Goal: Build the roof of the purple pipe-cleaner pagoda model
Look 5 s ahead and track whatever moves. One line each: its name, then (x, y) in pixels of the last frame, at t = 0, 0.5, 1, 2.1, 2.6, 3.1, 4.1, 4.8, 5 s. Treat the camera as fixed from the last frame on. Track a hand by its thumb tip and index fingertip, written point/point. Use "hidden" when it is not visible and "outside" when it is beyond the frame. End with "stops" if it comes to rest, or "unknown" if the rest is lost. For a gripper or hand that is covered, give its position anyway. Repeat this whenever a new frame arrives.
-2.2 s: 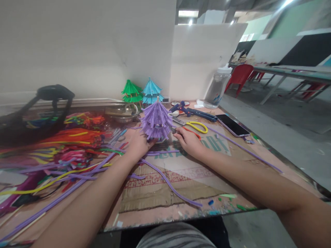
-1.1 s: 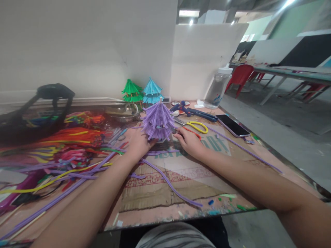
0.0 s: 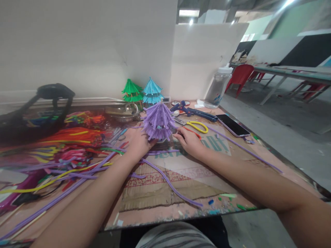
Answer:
purple pipe-cleaner pagoda: (159, 124) (156, 123) (157, 123) (151, 123) (151, 124) (156, 125) stops
left hand: (156, 137)/(155, 131) (157, 137)/(155, 129) (157, 137)/(155, 129) (145, 134)/(148, 132) (151, 143)/(151, 132) (157, 141)/(153, 137) (157, 142)/(154, 134) stops

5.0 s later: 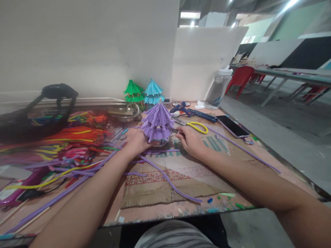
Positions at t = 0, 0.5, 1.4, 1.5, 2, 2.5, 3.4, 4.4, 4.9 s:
right hand: (177, 134)/(176, 131) (176, 135)/(175, 130) (176, 135)/(176, 129) (176, 135)/(176, 129) (176, 135)/(174, 130) (176, 135)/(175, 129) (176, 136)/(176, 131) (170, 145)/(165, 130) (172, 146)/(164, 139)

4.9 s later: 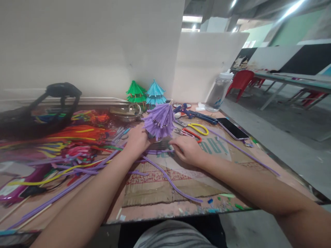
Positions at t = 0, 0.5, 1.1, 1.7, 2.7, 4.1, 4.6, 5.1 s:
right hand: (173, 146)/(165, 139) (181, 138)/(176, 137) (183, 133)/(182, 134) (180, 133)/(177, 128) (180, 132)/(177, 128) (180, 134)/(177, 130) stops

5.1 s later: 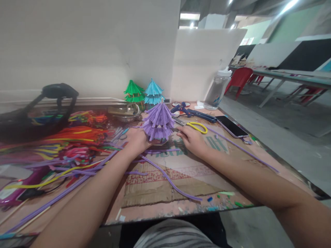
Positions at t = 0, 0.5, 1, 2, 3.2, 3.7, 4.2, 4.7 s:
red-handled scissors: (185, 132) (185, 131) (184, 134) (183, 134) (183, 134) (183, 134) (185, 127) (180, 120)
left hand: (158, 140)/(154, 134) (151, 135)/(149, 134) (155, 138)/(151, 136) unknown
right hand: (178, 134)/(175, 130) (178, 133)/(176, 128) (177, 135)/(174, 129) (177, 136)/(174, 131) (176, 136)/(173, 132) (176, 136)/(173, 131) (180, 130)/(178, 123) (171, 121)/(171, 115)

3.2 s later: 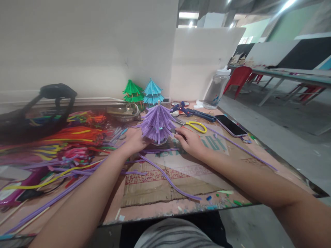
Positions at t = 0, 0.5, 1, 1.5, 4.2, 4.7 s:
red-handled scissors: (182, 134) (182, 134) (184, 127) (179, 120) (185, 130) (181, 123)
right hand: (175, 136)/(172, 131) (176, 136)/(172, 131) (179, 129)/(177, 123) (170, 121)/(170, 115) (176, 111)/(174, 117) (173, 122)/(170, 116)

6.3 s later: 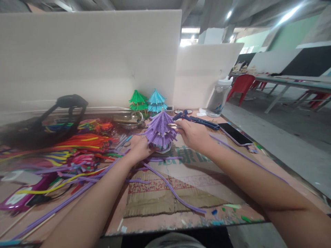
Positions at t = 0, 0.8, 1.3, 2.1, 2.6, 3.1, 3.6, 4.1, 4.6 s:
red-handled scissors: (183, 130) (189, 138) (190, 138) (189, 138) (189, 138) (187, 135) (188, 135) (188, 135) (189, 137)
left hand: (158, 146)/(157, 141) (158, 147)/(157, 142) (159, 148)/(157, 139) (163, 148)/(161, 138) (163, 148)/(161, 138) (163, 149)/(162, 138) (166, 148)/(163, 139) (167, 149)/(163, 139) (163, 148)/(162, 138)
right hand: (177, 129)/(175, 124) (181, 125)/(178, 121) (182, 125)/(178, 120) (181, 125)/(180, 121) (182, 124)/(180, 120) (181, 126)/(179, 122) (180, 126)/(179, 121) (180, 127)/(178, 122) (183, 124)/(182, 117)

